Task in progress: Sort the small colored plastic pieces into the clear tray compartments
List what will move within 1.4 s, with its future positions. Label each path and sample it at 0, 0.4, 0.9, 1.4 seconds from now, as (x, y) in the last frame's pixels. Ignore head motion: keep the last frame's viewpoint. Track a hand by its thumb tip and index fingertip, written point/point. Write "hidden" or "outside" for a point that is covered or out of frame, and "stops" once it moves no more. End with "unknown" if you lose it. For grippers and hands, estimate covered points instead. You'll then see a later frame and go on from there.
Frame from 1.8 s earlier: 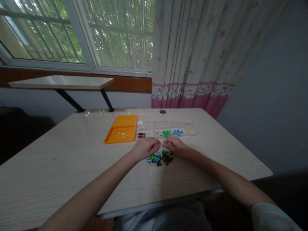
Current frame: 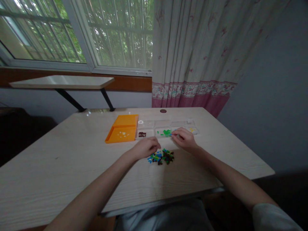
small blue plastic piece: (173, 135) (173, 134) (179, 129) (176, 131)
right hand: (173, 136)/(171, 135) (173, 136)/(172, 135) (180, 129)/(179, 129) (178, 132)/(176, 131)

